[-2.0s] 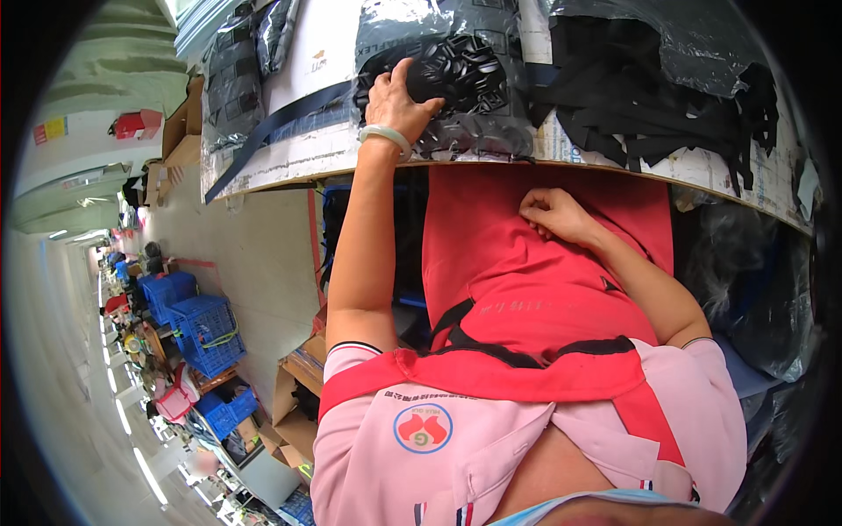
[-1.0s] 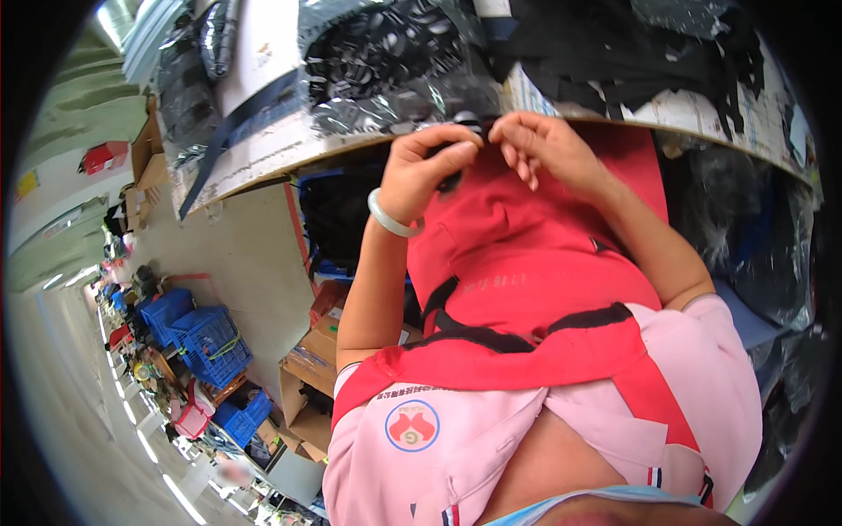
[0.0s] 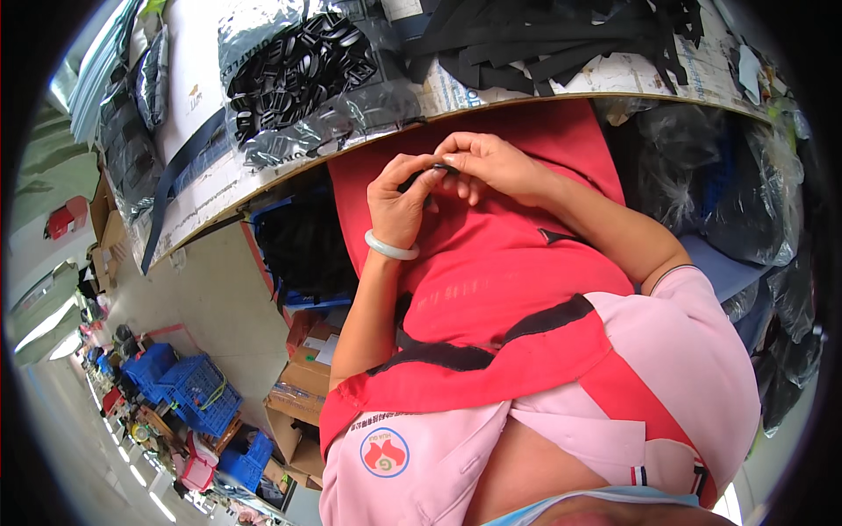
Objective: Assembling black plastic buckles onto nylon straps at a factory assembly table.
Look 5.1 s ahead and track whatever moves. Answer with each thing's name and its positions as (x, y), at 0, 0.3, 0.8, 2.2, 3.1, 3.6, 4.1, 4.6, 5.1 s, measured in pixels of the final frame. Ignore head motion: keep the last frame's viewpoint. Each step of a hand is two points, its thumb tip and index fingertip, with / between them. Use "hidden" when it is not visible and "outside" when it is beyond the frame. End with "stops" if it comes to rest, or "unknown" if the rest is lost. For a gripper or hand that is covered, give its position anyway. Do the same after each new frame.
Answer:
handful of black plastic buckles: (425, 195) (426, 201) (415, 201) (392, 185) (420, 199) (429, 200) (431, 202) (422, 203) (420, 213)
black plastic buckle: (441, 167) (438, 162) (423, 155) (411, 149) (428, 163) (438, 163) (437, 166) (431, 161) (438, 176)
black nylon strap: hidden hidden hidden (468, 177) (488, 191) (497, 192) (479, 200) (460, 191) (455, 201)
left hand: (439, 172)/(440, 158) (435, 168)/(441, 166) (420, 163)/(426, 161) (411, 164)/(405, 155) (413, 162)/(430, 158) (425, 163)/(440, 162) (428, 165)/(441, 159) (425, 168)/(427, 157) (424, 178)/(426, 167)
right hand: (446, 161)/(440, 167) (454, 39)/(457, 31) (439, 44)/(441, 27) (437, 152)/(440, 160) (433, 164)/(426, 153) (449, 162)/(439, 155) (451, 185)/(446, 176) (451, 180)/(471, 186) (446, 165)/(453, 177)

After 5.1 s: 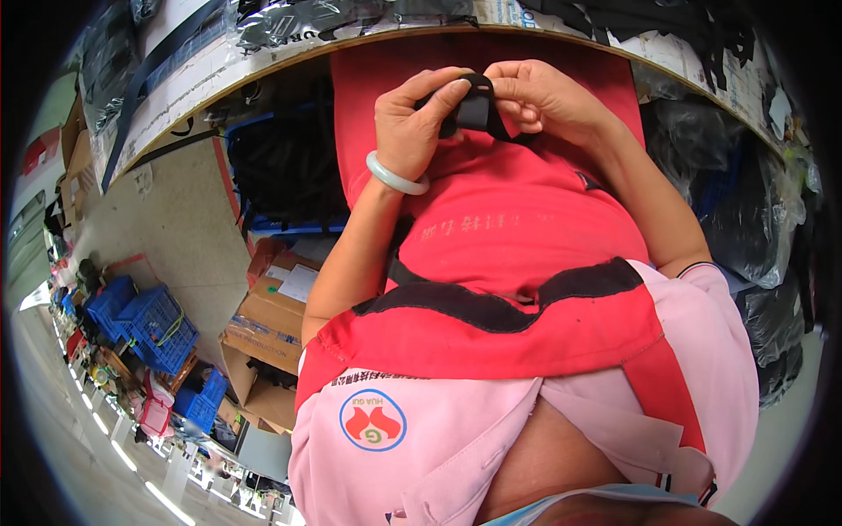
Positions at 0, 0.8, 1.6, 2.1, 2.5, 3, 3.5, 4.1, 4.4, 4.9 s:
handful of black plastic buckles: (445, 124) (412, 131) (433, 136) (454, 131) (463, 130) (459, 111) (440, 97) (442, 96) (444, 100) (461, 116)
black plastic buckle: hidden hidden (459, 92) (457, 92) (478, 94) (486, 67) (479, 66) (475, 60) (478, 70) (479, 78)
black nylon strap: hidden hidden hidden hidden (596, 7) (530, 118) (533, 109) (533, 107) (527, 110) (526, 115)
left hand: (461, 85)/(464, 75) (443, 117)/(418, 76) (437, 91)/(455, 104) (446, 87)/(467, 104) (467, 91)/(479, 110) (477, 78)/(484, 75) (476, 84)/(473, 76) (476, 81)/(471, 70) (476, 93)/(474, 82) (468, 72)/(481, 85)
right hand: (491, 77)/(492, 93) (436, 118)/(428, 118) (469, 79)/(465, 100) (574, 33)/(574, 18) outside (516, 93)/(516, 108) (512, 74)/(513, 89) (513, 71)/(511, 89) (502, 70)/(502, 82) (492, 70)/(484, 65)

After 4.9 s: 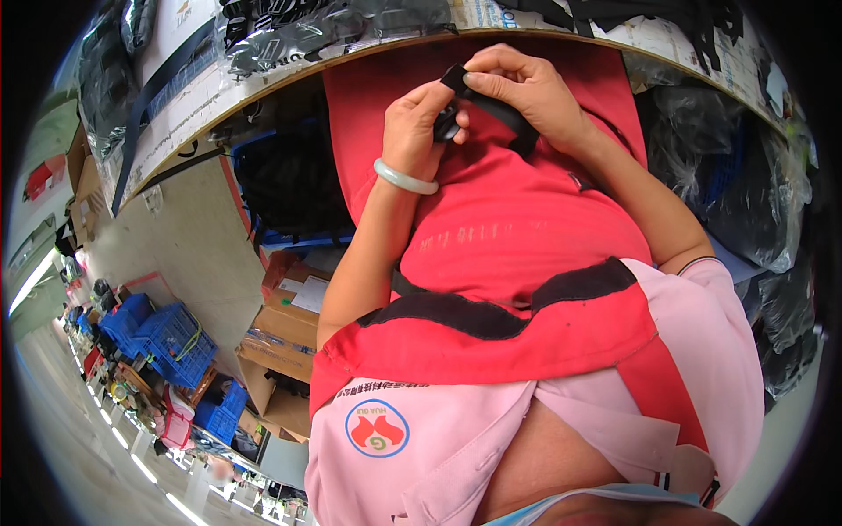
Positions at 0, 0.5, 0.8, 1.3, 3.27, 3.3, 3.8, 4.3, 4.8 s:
handful of black plastic buckles: (446, 126) (445, 127) (441, 126) (440, 129) (437, 145) (437, 145) (444, 144) (456, 140) (438, 114)
black nylon strap: (510, 118) (480, 94) (479, 107) (467, 104) hidden hidden hidden hidden hidden
black plastic buckle: hidden hidden hidden hidden (447, 97) (449, 97) (463, 94) (473, 88) (469, 79)
black nylon strap: hidden hidden hidden hidden hidden hidden (574, 13) (556, 46) (529, 115)
left hand: (448, 81)/(463, 93) (451, 77)/(456, 75) (450, 82)/(452, 76) (450, 87)/(450, 78) (430, 92)/(460, 99) (432, 93)/(461, 102) (446, 93)/(461, 107) (466, 94)/(479, 97) (468, 96)/(468, 84)
right hand: (470, 77)/(462, 73) (480, 92)/(482, 81) (485, 102)/(501, 111) (468, 83)/(472, 93) (587, 9)/outside (584, 8)/outside (583, 5)/outside (577, 59)/(572, 57) (496, 79)/(497, 97)

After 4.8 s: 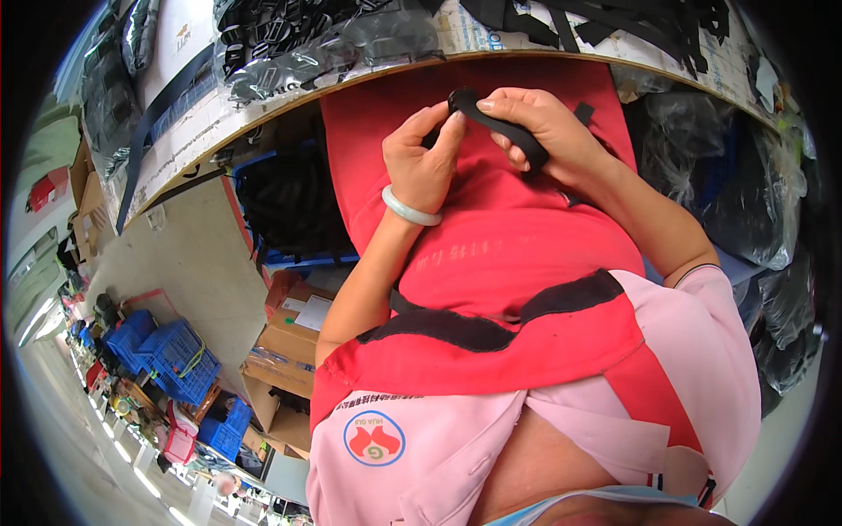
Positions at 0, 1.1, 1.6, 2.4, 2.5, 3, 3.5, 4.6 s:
handful of black plastic buckles: (432, 137) (439, 149) (354, 203) (286, 255) (309, 240) (402, 174) hidden hidden
black nylon strap: (518, 135) (490, 125) (475, 117) hidden hidden hidden hidden hidden
black plastic buckle: hidden hidden hidden hidden hidden (399, 123) (417, 117) (431, 122)
black nylon strap: hidden hidden hidden (556, 23) (560, 23) (480, 148) (486, 151) (488, 151)
left hand: (460, 119)/(460, 106) (444, 95)/(456, 96) (452, 105)/(454, 94) (273, 236)/(267, 220) (293, 208)/(284, 190) (406, 123)/(405, 119) (429, 134)/(430, 121) (409, 126)/(426, 116)
right hand: (486, 101)/(488, 119) (488, 100)/(480, 87) (478, 89)/(475, 84) outside outside (469, 142)/(470, 131) (447, 126)/(455, 143) (444, 116)/(440, 113)

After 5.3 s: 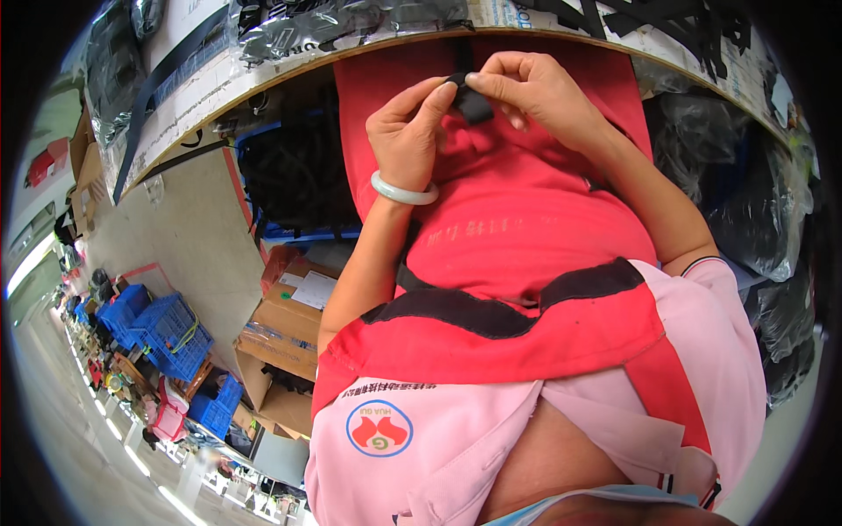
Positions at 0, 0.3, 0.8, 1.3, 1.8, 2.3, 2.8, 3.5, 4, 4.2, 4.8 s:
black plastic buckle: (459, 83) (436, 139) hidden hidden hidden hidden hidden hidden hidden hidden hidden
black plastic buckle: (346, 173) (323, 180) (293, 190) (415, 109) (435, 118) (422, 105) (421, 92) (436, 91) (445, 98) (443, 82) (457, 104)
black nylon strap: hidden hidden (565, 0) (514, 104) (507, 120) (510, 113) (509, 130) (511, 133) (516, 133) (476, 89) (460, 129)
left hand: (447, 91)/(448, 80) (428, 130)/(439, 131) (288, 192)/(281, 171) (422, 107)/(422, 79) (437, 119)/(442, 97) (428, 109)/(426, 108) (417, 97)/(409, 101) (432, 105)/(425, 77) (433, 96)/(445, 88) (426, 87)/(434, 79) (442, 108)/(444, 93)
right hand: (475, 83)/(488, 99) (478, 75)/(479, 87) outside (484, 110)/(480, 96) (468, 104)/(462, 104) (471, 86)/(469, 90) (466, 101)/(468, 112) (463, 90)/(463, 103) (461, 88)/(457, 82) (485, 82)/(487, 81) (472, 94)/(473, 112)

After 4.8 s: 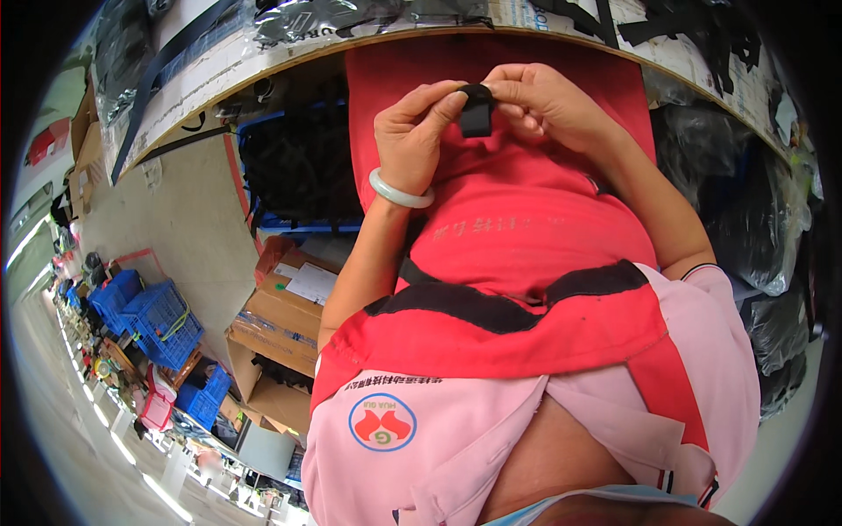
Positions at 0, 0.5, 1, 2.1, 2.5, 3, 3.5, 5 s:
black plastic buckle: (475, 95) (269, 195) hidden hidden hidden hidden hidden hidden
black nylon strap: (476, 120) (317, 168) hidden hidden hidden hidden hidden hidden
handful of black plastic buckles: hidden hidden hidden outside (442, 76) (461, 124) (460, 102) (496, 135)
left hand: (460, 97)/(463, 83) (263, 213)/(254, 203) outside outside (420, 13)/(467, 20) (446, 75)/(474, 75) (443, 58)/(455, 70) (506, 112)/(514, 131)
right hand: (491, 86)/(490, 104) (491, 69)/(491, 80) (490, 111)/(486, 111) (487, 92)/(480, 89) (485, 61)/(477, 46) (509, 105)/(494, 93) (483, 128)/(476, 110) (516, 98)/(505, 101)

